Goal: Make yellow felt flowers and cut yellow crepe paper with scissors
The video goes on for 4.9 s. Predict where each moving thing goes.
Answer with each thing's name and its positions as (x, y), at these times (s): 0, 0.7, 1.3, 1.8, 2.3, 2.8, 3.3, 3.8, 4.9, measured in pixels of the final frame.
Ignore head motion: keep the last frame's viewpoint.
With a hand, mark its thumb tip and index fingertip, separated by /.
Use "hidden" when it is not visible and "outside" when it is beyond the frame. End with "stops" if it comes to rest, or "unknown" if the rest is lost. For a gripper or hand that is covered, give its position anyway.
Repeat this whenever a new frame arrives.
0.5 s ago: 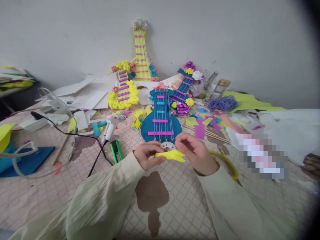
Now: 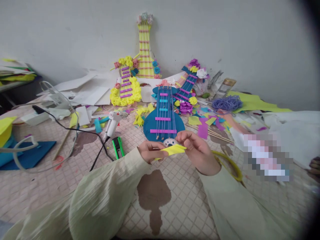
folded yellow paper piece: (173, 150) (164, 140) (167, 145) (168, 146) (169, 147) (169, 147) (169, 145) (162, 139) (167, 150)
small white plastic spool: (170, 143) (169, 165) (169, 165) (169, 165) (169, 165) (169, 165) (166, 161) (163, 158) (167, 168)
left hand: (170, 155)/(167, 155) (163, 144)/(160, 144) (164, 149)/(161, 149) (165, 151)/(163, 150) (166, 152)/(164, 152) (165, 154)/(165, 151) (164, 152)/(164, 149) (161, 144)/(158, 143) (166, 157)/(165, 155)
right hand: (186, 141)/(182, 142) (172, 150)/(172, 153) (166, 151)/(183, 151) (166, 151)/(186, 153) (166, 152)/(185, 154) (166, 151)/(187, 154) (167, 151)/(181, 154) (168, 154)/(175, 151) (168, 156)/(178, 155)

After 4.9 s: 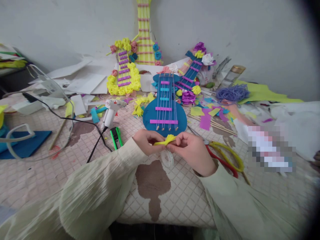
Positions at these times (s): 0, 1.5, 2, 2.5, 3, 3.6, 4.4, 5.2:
folded yellow paper piece: (167, 140) (167, 139) (167, 138) (168, 135) (167, 136) (164, 138) (165, 133) (164, 131)
small white plastic spool: (167, 159) hidden hidden (168, 146) (164, 147) (169, 150) (174, 153) hidden
left hand: (166, 147)/(165, 146) (166, 143)/(164, 144) (167, 145)/(167, 139) (165, 140)/(169, 131) (165, 140)/(168, 131) (166, 140)/(166, 139) (164, 133)/(162, 133) (164, 132)/(162, 132)
right hand: (169, 146)/(179, 145) (171, 140)/(171, 138) (171, 140)/(172, 137) (176, 137)/(176, 128) (175, 137)/(173, 132) (172, 140)/(168, 140) (165, 140)/(165, 146) (168, 141)/(164, 144)

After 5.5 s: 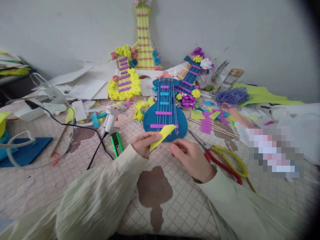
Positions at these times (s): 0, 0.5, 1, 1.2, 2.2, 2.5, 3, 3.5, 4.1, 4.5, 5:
folded yellow paper piece: (163, 135) (166, 137) (169, 142) (170, 143) (172, 143) (172, 143) (173, 144) (172, 145) (173, 144) (174, 143) (172, 140)
left hand: (163, 136)/(161, 137) (165, 139)/(163, 138) (170, 142)/(168, 141) (171, 143)/(168, 141) (172, 144)/(171, 140) (171, 145)/(170, 139) (171, 147)/(171, 141) (172, 149)/(165, 146) (172, 147)/(166, 146) (173, 147)/(168, 147) (171, 141)/(169, 144)
right hand: (170, 145)/(171, 153) (170, 144)/(171, 153) (170, 144)/(174, 152) (170, 145)/(174, 152) (172, 145)/(174, 151) (172, 146)/(174, 151) (172, 147)/(172, 149) stops

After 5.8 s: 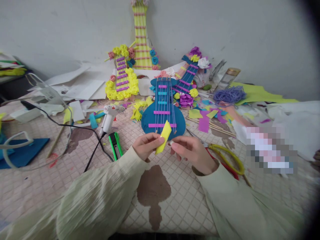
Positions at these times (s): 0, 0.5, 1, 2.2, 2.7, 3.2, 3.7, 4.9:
folded yellow paper piece: (164, 137) (164, 137) (163, 139) (164, 136) (165, 139) (167, 141) (168, 142) (164, 138)
left hand: (165, 140)/(163, 142) (165, 140)/(162, 142) (166, 141)/(161, 144) (164, 139)/(164, 140) (166, 142)/(166, 142) (169, 144)/(171, 143) (169, 147)/(165, 142) (165, 137)/(162, 140)
right hand: (171, 145)/(170, 149) (172, 143)/(178, 157) (172, 144)/(164, 145) (172, 141)/(170, 149) stops

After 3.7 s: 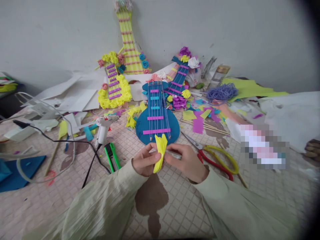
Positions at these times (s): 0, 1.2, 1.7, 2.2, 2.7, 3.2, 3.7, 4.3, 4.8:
folded yellow paper piece: (161, 151) (157, 147) (159, 141) (174, 145) (167, 138) (172, 146) (175, 153) (170, 138) (164, 145)
small white plastic spool: (176, 156) hidden (155, 148) (161, 150) (157, 150) (161, 156) (166, 162) (171, 166) (171, 166)
scissors with red and yellow handles: (199, 147) (199, 147) (199, 147) (199, 147) (210, 153) (201, 151) (195, 155) (203, 157) (211, 156)
left hand: (161, 157)/(158, 151) (158, 147)/(155, 149) (153, 143)/(155, 143) (165, 144)/(165, 145) (160, 138)/(160, 138) (165, 144)/(166, 144) (168, 149)/(169, 150) (165, 140)/(164, 141) (164, 146)/(161, 148)

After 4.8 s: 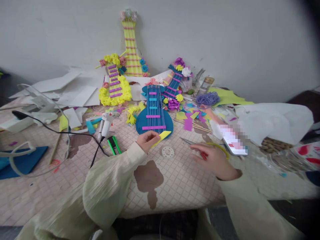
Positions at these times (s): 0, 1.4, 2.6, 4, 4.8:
folded yellow paper piece: (162, 137) (159, 138) (158, 138) (154, 133) (156, 135)
small white plastic spool: (167, 152) (163, 146) (161, 146) hidden (197, 131)
left hand: (163, 137)/(159, 139) (159, 138)/(161, 140) (156, 138)/(159, 140) (152, 133)/(152, 135) (156, 136)/(156, 137)
right hand: (193, 154)/(190, 148) (170, 139)/(169, 140) (167, 141)/(167, 143) unknown

